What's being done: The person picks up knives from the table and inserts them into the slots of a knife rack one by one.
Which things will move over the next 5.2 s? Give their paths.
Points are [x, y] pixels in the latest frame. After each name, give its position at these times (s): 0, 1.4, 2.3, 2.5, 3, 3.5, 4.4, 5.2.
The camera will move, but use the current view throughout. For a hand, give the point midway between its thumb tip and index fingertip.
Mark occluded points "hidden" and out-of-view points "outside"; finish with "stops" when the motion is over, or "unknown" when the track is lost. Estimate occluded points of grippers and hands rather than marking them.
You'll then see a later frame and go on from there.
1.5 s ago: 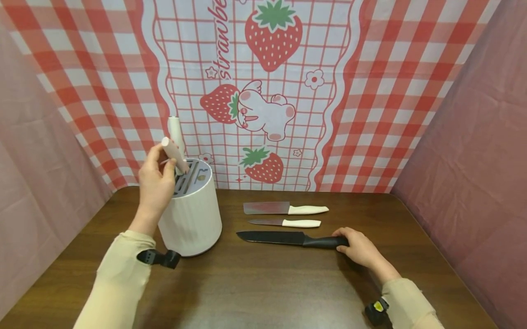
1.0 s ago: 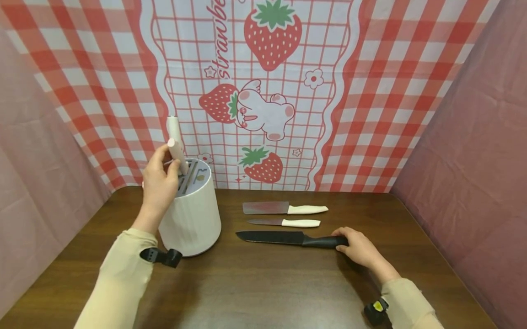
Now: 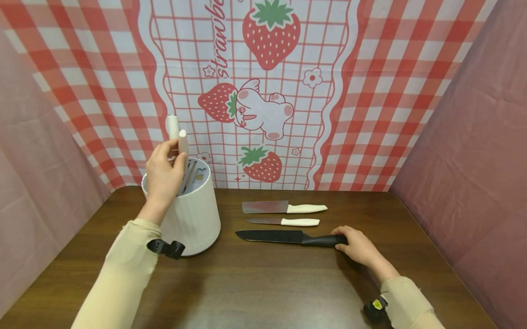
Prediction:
large black knife: [291, 238] [296, 232] [295, 227] [294, 226] [291, 222] [288, 219] [280, 215] [269, 211]
left hand: [188, 146] [188, 151] [191, 156] [194, 158] [204, 167] [214, 175] [237, 185] [264, 190]
right hand: [338, 239] [344, 229] [342, 223] [341, 220] [339, 213] [333, 209] [315, 200] [294, 192]

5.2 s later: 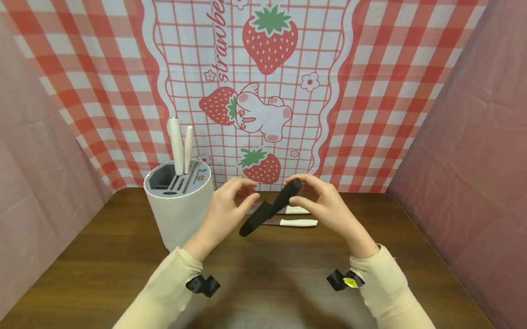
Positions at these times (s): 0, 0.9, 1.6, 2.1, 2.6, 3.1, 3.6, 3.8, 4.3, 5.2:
large black knife: [268, 210] [267, 205] [266, 210] [265, 210] [257, 209] [243, 202] [231, 193] [225, 187] [216, 182] [187, 166]
left hand: [263, 190] [275, 191] [275, 191] [274, 191] [264, 189] [247, 179] [231, 170] [224, 165] [214, 158] [175, 139]
right hand: [293, 191] [278, 175] [277, 173] [285, 179] [290, 187] [292, 199] [293, 208] [294, 212] [296, 215] [301, 222]

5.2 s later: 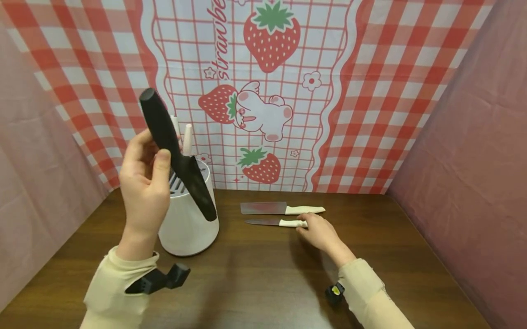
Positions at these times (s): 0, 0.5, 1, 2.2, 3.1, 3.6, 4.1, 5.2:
large black knife: [185, 166] [169, 159] [151, 149] [122, 131] [136, 139] [148, 147] [156, 158] [166, 161]
left hand: [173, 138] [155, 129] [126, 115] [89, 93] [115, 109] [134, 121] [151, 139] [167, 156]
right hand: [301, 223] [305, 221] [308, 223] [313, 231] stops

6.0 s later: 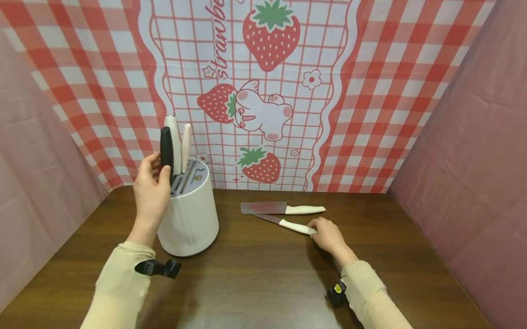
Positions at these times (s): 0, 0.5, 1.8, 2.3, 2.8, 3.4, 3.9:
left hand: [170, 159] [171, 160] [174, 168] [187, 170] [206, 178] [226, 188] [243, 197]
right hand: [314, 230] [314, 230] [312, 232] [310, 226] [307, 215] [302, 203] [295, 197]

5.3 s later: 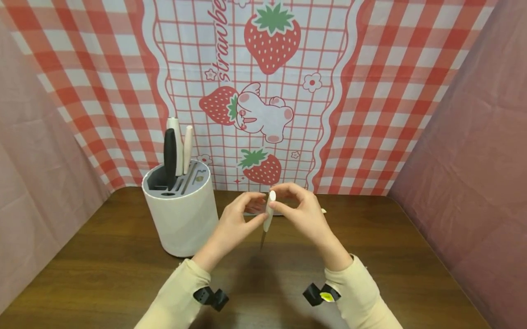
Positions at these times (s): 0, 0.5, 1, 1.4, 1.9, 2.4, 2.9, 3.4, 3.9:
small white-handled paring knife: [268, 220] [263, 219] [257, 222] [237, 219] [216, 205] [195, 195] [172, 180] [158, 173] [157, 175]
left hand: [273, 205] [273, 208] [265, 209] [243, 205] [218, 195] [188, 182] [157, 170] [145, 166] [152, 167]
right hand: [275, 196] [271, 197] [270, 197] [269, 202] [262, 206] [260, 208] [276, 207] [291, 207] [302, 207]

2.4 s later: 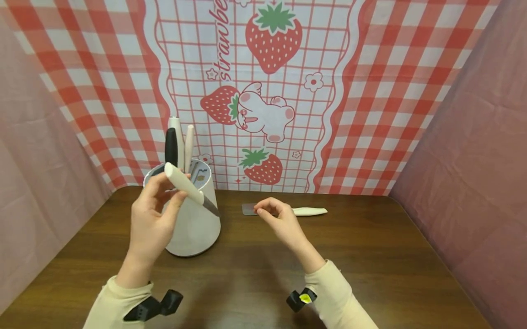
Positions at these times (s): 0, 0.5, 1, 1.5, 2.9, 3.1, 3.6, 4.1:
small white-handled paring knife: [196, 195] [173, 179] [160, 172] [158, 174] [173, 171] [176, 171] [176, 166] [178, 161]
left hand: [189, 182] [158, 169] [146, 165] [153, 167] [177, 165] [179, 166] [180, 162] [182, 160]
right hand: [261, 208] [277, 207] [292, 207] [303, 206] [312, 208] [311, 208] [309, 210] [311, 216]

